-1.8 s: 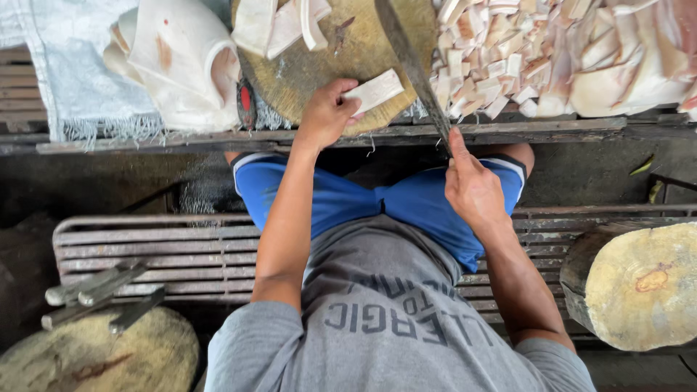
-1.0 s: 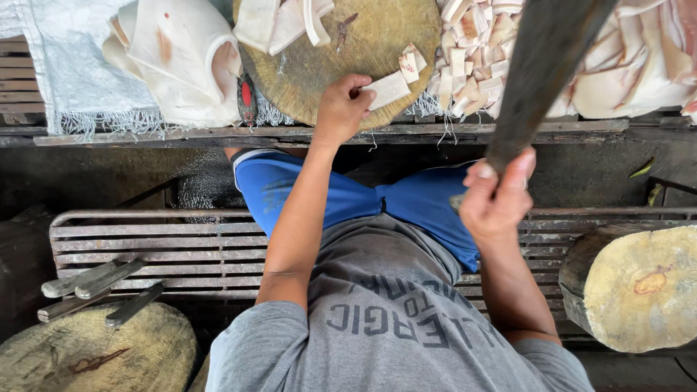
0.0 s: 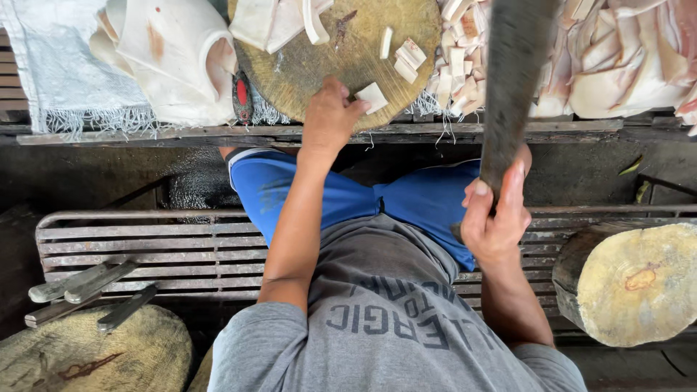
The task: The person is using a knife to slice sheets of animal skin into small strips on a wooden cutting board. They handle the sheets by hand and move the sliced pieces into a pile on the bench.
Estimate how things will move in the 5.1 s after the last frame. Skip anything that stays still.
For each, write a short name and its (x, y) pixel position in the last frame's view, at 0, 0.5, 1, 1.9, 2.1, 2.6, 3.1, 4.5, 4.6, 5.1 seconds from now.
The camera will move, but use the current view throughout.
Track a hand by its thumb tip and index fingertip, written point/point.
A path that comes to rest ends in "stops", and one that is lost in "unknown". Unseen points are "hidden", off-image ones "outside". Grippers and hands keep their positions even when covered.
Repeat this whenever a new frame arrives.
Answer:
long machete knife: (510, 87) (429, 81) (454, 51) (441, 73) (442, 71) (422, 68) (412, 70) (529, 87) (502, 78) (529, 85)
narrow white skin strip: (315, 22) (316, 18) (312, 12) (373, 80) (379, 92) (379, 101) (379, 98) (376, 98) (375, 99) (370, 101)
left hand: (365, 104)/(344, 95) (331, 40)/(297, 21) (310, 18)/(312, 2) (364, 92)/(362, 60) (368, 99)/(384, 76) (374, 100)/(373, 87) (376, 94)/(372, 82) (364, 134)/(361, 96) (363, 133)/(360, 98) (367, 131)/(356, 101)
right hand: (482, 189)/(516, 165) (455, 184)/(472, 146) (481, 138)/(487, 107) (459, 155)/(471, 122) (465, 154)/(477, 120) (455, 165)/(461, 128) (455, 168)/(457, 132) (492, 177)/(522, 152) (465, 176)/(485, 153) (485, 178)/(518, 150)

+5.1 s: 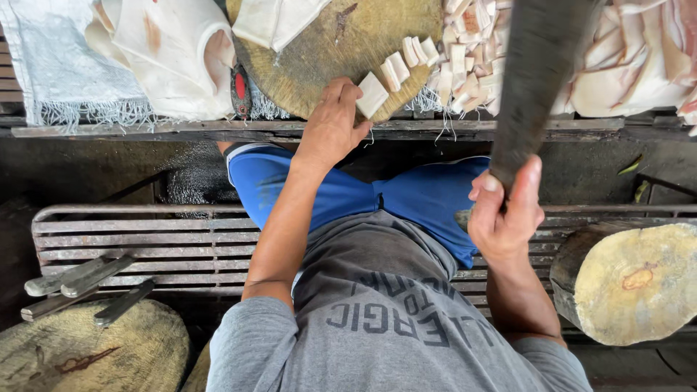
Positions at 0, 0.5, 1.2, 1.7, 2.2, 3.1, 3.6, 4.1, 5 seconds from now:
long machete knife: (534, 82) (413, 80) (397, 97) (516, 36) (427, 60) (448, 60) (434, 57) (435, 65) (441, 67)
white skin strip with red stamp: (300, 19) (300, 19) (313, 1) (325, 1) (331, 20) (386, 73) (380, 81) (377, 90) (375, 87)
left hand: (367, 127)/(356, 95) (365, 127)/(362, 93) (318, 48)/(316, 22) (320, 39)/(302, 2) (333, 60)/(311, 22) (378, 72)/(374, 56) (355, 84)/(350, 69) (354, 86)/(354, 77) (360, 89)/(356, 73)
right hand: (486, 176)/(521, 148) (446, 175)/(457, 139) (446, 185)/(450, 152) (519, 103)/(536, 69) (443, 143)/(455, 105) (456, 150)/(476, 113) (464, 153)/(483, 116) (465, 154)/(477, 119) (449, 158)/(457, 130)

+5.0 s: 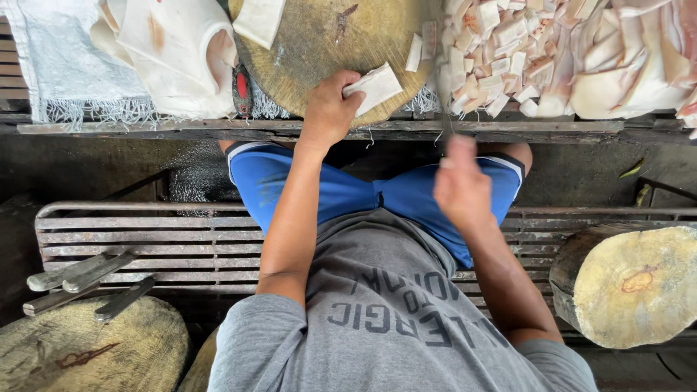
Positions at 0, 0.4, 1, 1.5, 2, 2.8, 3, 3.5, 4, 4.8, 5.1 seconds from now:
long machete knife: (438, 71) (528, 72) (517, 74) (472, 73) (404, 75) (514, 40) (484, 50) (431, 66) (412, 67) (520, 68) (412, 66)
wide white skin strip: (260, 20) (260, 20) (260, 20) (260, 20) (260, 20) (323, 17) (368, 51) (363, 87) (358, 95) (355, 92) (351, 94)
left hand: (358, 92)/(353, 77) (359, 89)/(350, 74) (355, 91)/(347, 87) (350, 94)/(336, 87) (335, 78)/(326, 66) (329, 45)/(325, 34) (361, 76)/(363, 63) (336, 111)/(342, 89) (337, 110)/(342, 86) (342, 108)/(343, 85) (345, 108)/(342, 83)
right hand: (447, 161)/(454, 133) (499, 168)/(536, 139) (477, 173)/(509, 146) (471, 173)/(495, 138) (443, 177)/(449, 139) (509, 116)/(531, 78) (481, 137)/(502, 98) (456, 154)/(471, 119) (451, 161)/(459, 123) (471, 163)/(503, 140) (451, 162)/(459, 126)

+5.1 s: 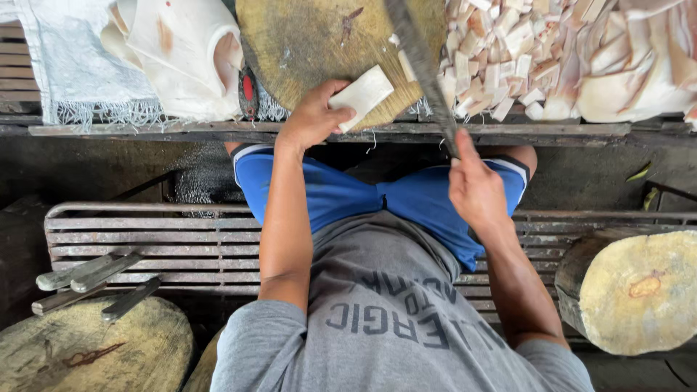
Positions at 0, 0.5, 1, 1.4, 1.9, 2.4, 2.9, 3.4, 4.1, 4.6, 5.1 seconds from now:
long machete knife: (423, 71) (415, 67) (403, 67) (377, 74) (404, 87) (392, 75) (358, 88) (363, 85) (388, 66) (548, 17) (431, 23)
wide white skin strip: (360, 98) (363, 90) (366, 91) (368, 95) (374, 88) (363, 105) (354, 105) (357, 103) hidden hidden hidden
left hand: (354, 110)/(351, 85) (353, 103)/(347, 82) (360, 102)/(343, 85) (367, 104)/(350, 88) (363, 101)/(346, 85) (353, 116)/(357, 84) (364, 126)/(339, 99) (353, 129)/(332, 107) (371, 126)/(360, 108) (403, 115)/(385, 99) (339, 24)/outside
right hand: (459, 167)/(468, 131) (452, 169)/(459, 134) (444, 167)/(448, 133) (434, 173)/(437, 141) (436, 173)/(434, 141) (433, 168)/(435, 129) (416, 182)/(412, 149) (425, 183)/(422, 148) (452, 154)/(449, 125) (529, 95)/(559, 48) (436, 96)/(454, 63)

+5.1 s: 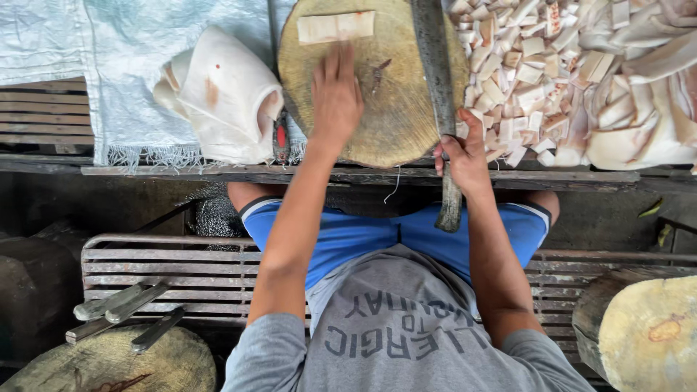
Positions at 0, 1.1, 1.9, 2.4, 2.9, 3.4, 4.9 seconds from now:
long machete knife: (438, 76) (428, 100) (520, 122) (502, 122) (475, 122) (451, 118) (425, 107)
cream skin strip: (335, 27) (394, 126) (386, 135) (377, 136) (372, 139) (366, 141) hidden
large skin sheet with brown stain: (227, 87) (227, 87) (227, 87) (227, 87) (227, 87) (227, 87) (211, 91)
left hand: (353, 79)/(345, 42) (385, 143)/(381, 110) (377, 153)/(368, 119) (372, 148)/(364, 120) (369, 151)/(360, 124) (371, 154)/(357, 129) (248, 104)/(219, 79)
right hand: (443, 140)/(460, 111) (444, 166)/(457, 134) (492, 199)/(520, 176) (484, 204)/(512, 175) (478, 203)/(499, 175) (472, 209)/(486, 181) (435, 175)/(441, 157)

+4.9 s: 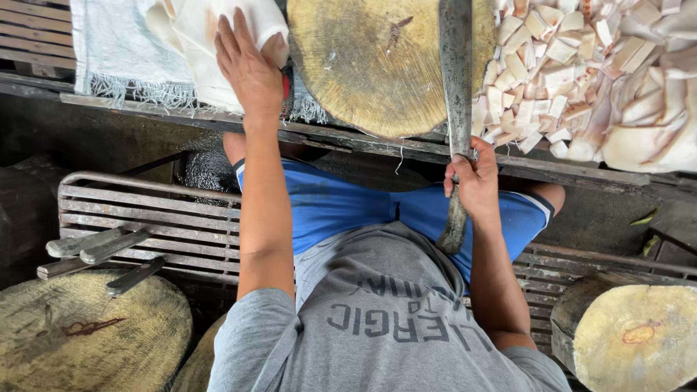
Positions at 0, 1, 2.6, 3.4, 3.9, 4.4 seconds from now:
long machete knife: (457, 82) (555, 76) (444, 95) (414, 92) (472, 104) (457, 95)
large skin sheet with brown stain: (229, 27) (468, 19) (418, 74) (387, 93) (371, 113) (384, 103)
left hand: (265, 51)/(237, 16) (426, 50)/(452, 19) (391, 103)/(392, 102) (361, 138)/(366, 137) (364, 142)/(370, 141) (368, 119)/(375, 102)
right hand: (455, 157)/(464, 139) (518, 147)/(537, 125) (486, 186)/(500, 153) (444, 181)/(450, 148) (457, 177)/(478, 148) (461, 176)/(476, 141)

